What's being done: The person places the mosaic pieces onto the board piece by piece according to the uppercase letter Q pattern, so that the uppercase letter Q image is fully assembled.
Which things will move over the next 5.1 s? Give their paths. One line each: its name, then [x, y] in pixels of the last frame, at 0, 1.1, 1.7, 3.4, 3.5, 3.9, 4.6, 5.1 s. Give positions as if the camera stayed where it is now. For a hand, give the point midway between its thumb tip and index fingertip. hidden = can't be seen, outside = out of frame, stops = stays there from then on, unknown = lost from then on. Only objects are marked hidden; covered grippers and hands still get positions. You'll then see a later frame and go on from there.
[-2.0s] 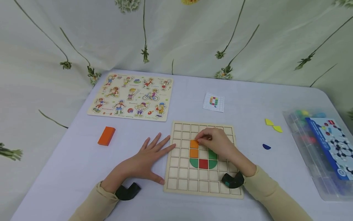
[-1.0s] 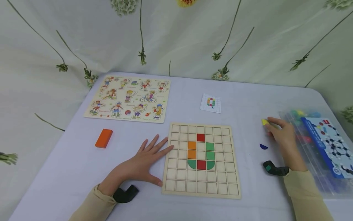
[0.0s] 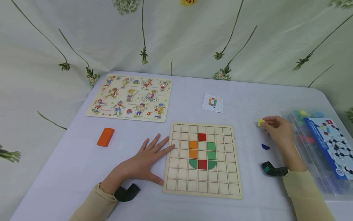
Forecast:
yellow quarter-circle mosaic piece: [261, 123] [194, 133] [194, 136] stops
yellow quarter-circle mosaic piece: [275, 127] [275, 127] [275, 127] [273, 128] [272, 128] [271, 128] [271, 128] [263, 125]
right hand: [254, 121] [189, 130] [188, 132] [265, 126] [264, 127] [264, 128] [265, 128] [257, 124]

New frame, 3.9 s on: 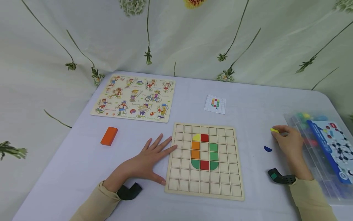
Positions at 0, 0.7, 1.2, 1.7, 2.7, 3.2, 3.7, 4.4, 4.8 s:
yellow quarter-circle mosaic piece: [274, 130] [274, 130] [266, 127] [237, 125] [213, 138] stops
right hand: [266, 130] [268, 130] [259, 126] [230, 122] [206, 133] [205, 133] [208, 133] [259, 146] [259, 149]

